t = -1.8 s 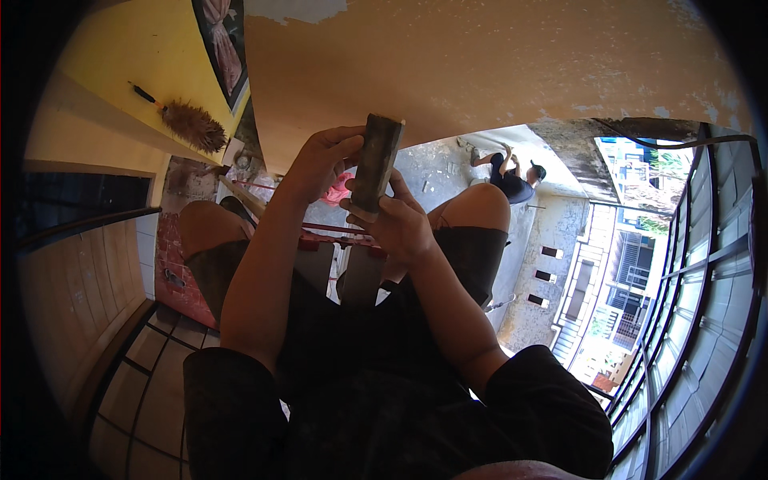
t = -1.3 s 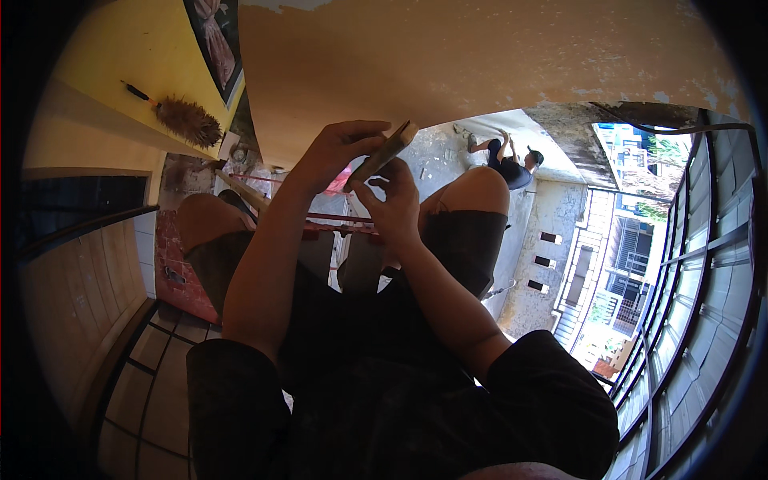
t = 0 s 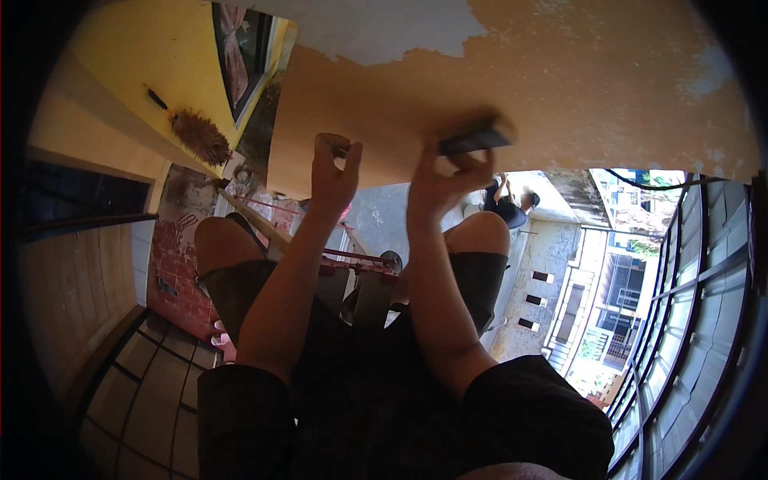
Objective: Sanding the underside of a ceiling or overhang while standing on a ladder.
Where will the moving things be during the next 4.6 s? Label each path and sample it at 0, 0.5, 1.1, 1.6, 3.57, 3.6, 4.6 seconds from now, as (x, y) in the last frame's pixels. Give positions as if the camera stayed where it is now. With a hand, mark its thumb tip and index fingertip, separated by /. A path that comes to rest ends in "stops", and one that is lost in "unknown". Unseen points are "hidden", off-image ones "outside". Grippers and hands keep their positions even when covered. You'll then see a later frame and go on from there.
dark sanding block: (474, 137) (502, 130) (422, 157) (430, 177) (446, 142) (445, 139) (466, 146)
left hand: (360, 148)/(347, 139) (371, 151)/(334, 111) (370, 142)/(333, 108) (420, 196)/(422, 172) (445, 150)/(438, 121) (444, 153)/(438, 124) (464, 158)/(464, 132)
right hand: (434, 137)/(497, 146) (450, 134)/(511, 145) (391, 178)/(444, 160) (415, 207)/(434, 168) (647, 161)/(634, 136) stops

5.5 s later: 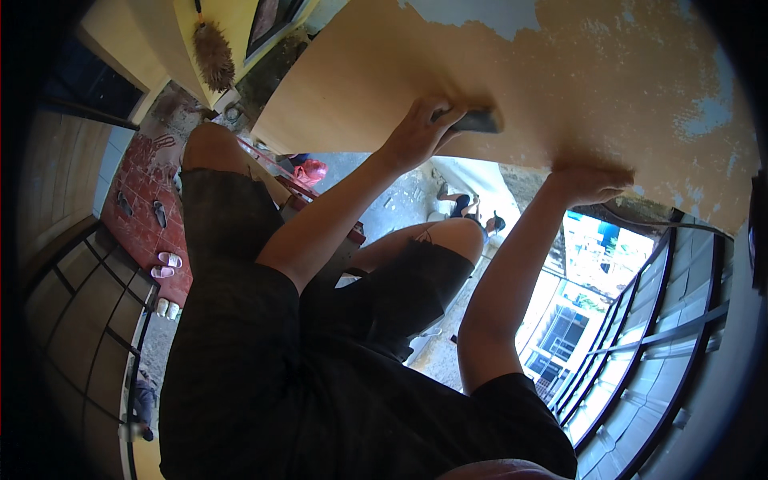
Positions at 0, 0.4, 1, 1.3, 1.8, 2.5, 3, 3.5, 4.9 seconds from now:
dark sanding block: (469, 121) (467, 122) (476, 121) (462, 125) (462, 127) (495, 131) (462, 123) (470, 125) (440, 127)
left hand: (458, 133)/(469, 109) (453, 136)/(463, 112) (461, 133)/(475, 108) (450, 135)/(463, 111) (454, 141)/(464, 116) (475, 146)/(485, 119) (452, 139)/(458, 112) (455, 137)/(462, 110) (433, 140)/(435, 115)

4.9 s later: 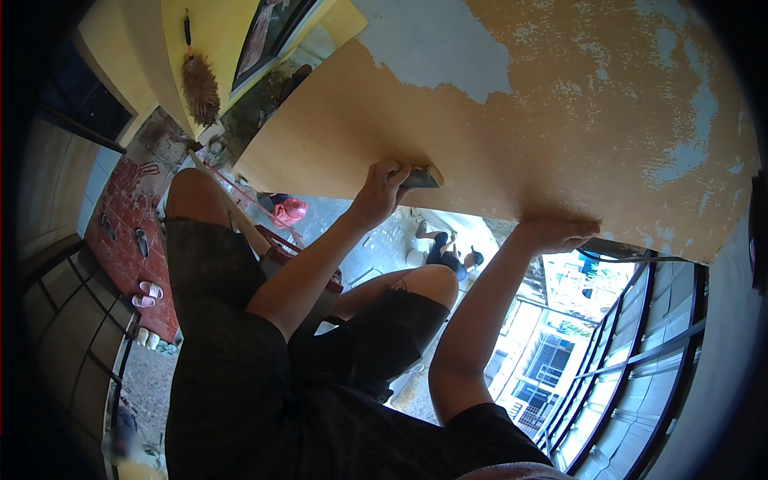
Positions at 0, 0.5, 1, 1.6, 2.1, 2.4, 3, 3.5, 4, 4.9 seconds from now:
dark sanding block: (416, 178) (444, 172) (446, 170) (439, 159) (445, 165) (435, 168) (458, 164) (453, 167) (466, 167) (449, 165)
left hand: (410, 190)/(412, 167) (425, 187)/(430, 163) (434, 185)/(444, 159) (425, 176)/(432, 149) (434, 182)/(441, 154) (427, 184)/(431, 156) (437, 180)/(448, 152) (436, 182)/(445, 155) (444, 184)/(454, 155) (433, 181)/(442, 151)
right hand: (598, 232)/(592, 214) (599, 231)/(592, 213) (586, 222)/(611, 240) (548, 152)/(572, 108) (542, 138)/(570, 89) (538, 139)/(566, 90) (637, 166)/(688, 133) (537, 216)/(519, 151) (617, 277)/(657, 240) (512, 240)/(504, 219)

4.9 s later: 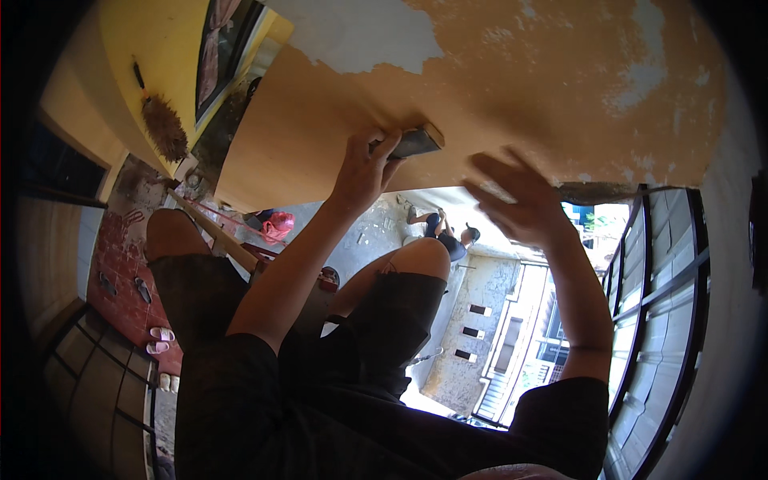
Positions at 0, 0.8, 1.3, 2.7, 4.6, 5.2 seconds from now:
dark sanding block: (412, 143) (386, 165) (409, 154) (435, 170) (408, 161) (437, 156)
left hand: (401, 161)/(401, 130) (387, 176)/(382, 151) (393, 174)/(389, 147) (421, 185)/(422, 160) (401, 177)/(399, 151) (422, 169)/(427, 150)
right hand: (488, 201)/(473, 181) (614, 176)/(638, 139) (618, 178)/(640, 144) (588, 135)/(623, 161) (600, 153)/(638, 141) (596, 140)/(634, 151)

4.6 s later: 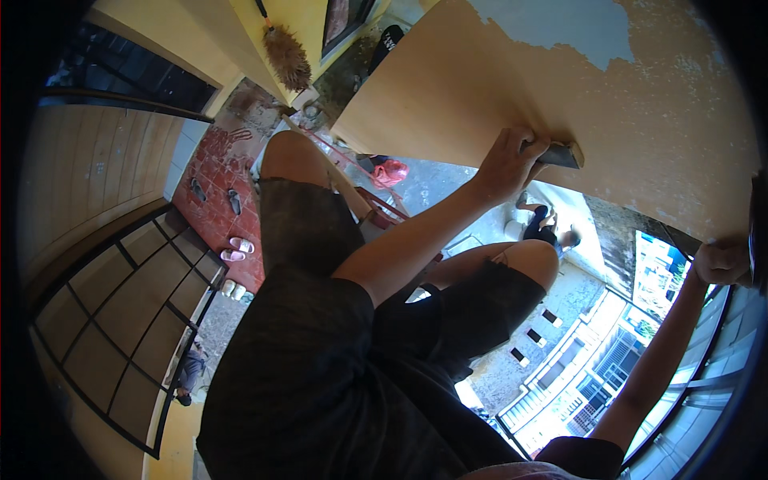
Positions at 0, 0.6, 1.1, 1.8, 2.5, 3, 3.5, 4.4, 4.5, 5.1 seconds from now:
dark sanding block: (556, 154) (586, 158) (587, 166) (589, 174) (601, 179) (603, 184) stops
left hand: (543, 167)/(550, 140) (566, 166)/(579, 149) (565, 172)/(583, 155) (568, 178)/(584, 160) (576, 183)/(596, 166) (576, 183)/(598, 171) stops

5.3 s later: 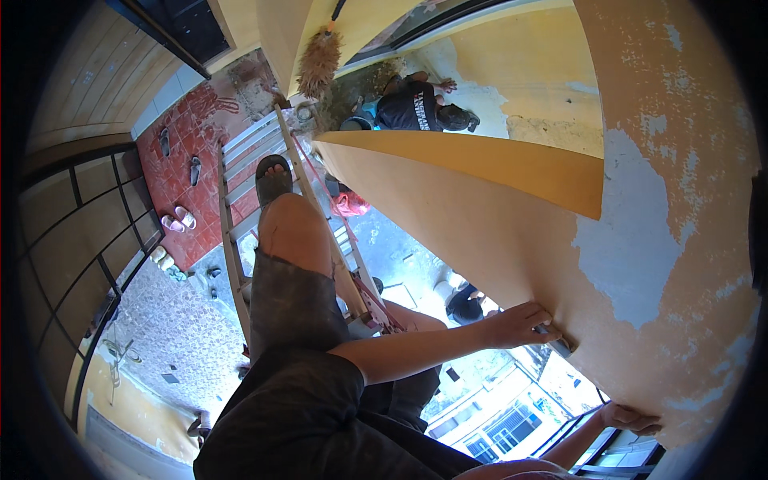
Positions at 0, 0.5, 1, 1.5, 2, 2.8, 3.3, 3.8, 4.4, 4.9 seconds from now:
dark sanding block: (558, 342) (553, 342) (546, 333) (540, 329) (527, 318) (521, 312) (538, 326) (520, 313) (540, 328) (522, 316)
left hand: (539, 332)/(556, 333) (534, 335)/(553, 333) (528, 328)/(544, 320) (524, 321)/(545, 321) (514, 320)/(533, 312) (510, 315)/(526, 307) (519, 323)/(536, 316) (511, 317)/(527, 310) (520, 326)/(536, 320) (512, 318)/(528, 312)
right hand: (644, 381)/(649, 413) (638, 381)/(645, 408) (627, 382)/(639, 410) (645, 411)/(662, 394) (647, 422)/(654, 394) stops

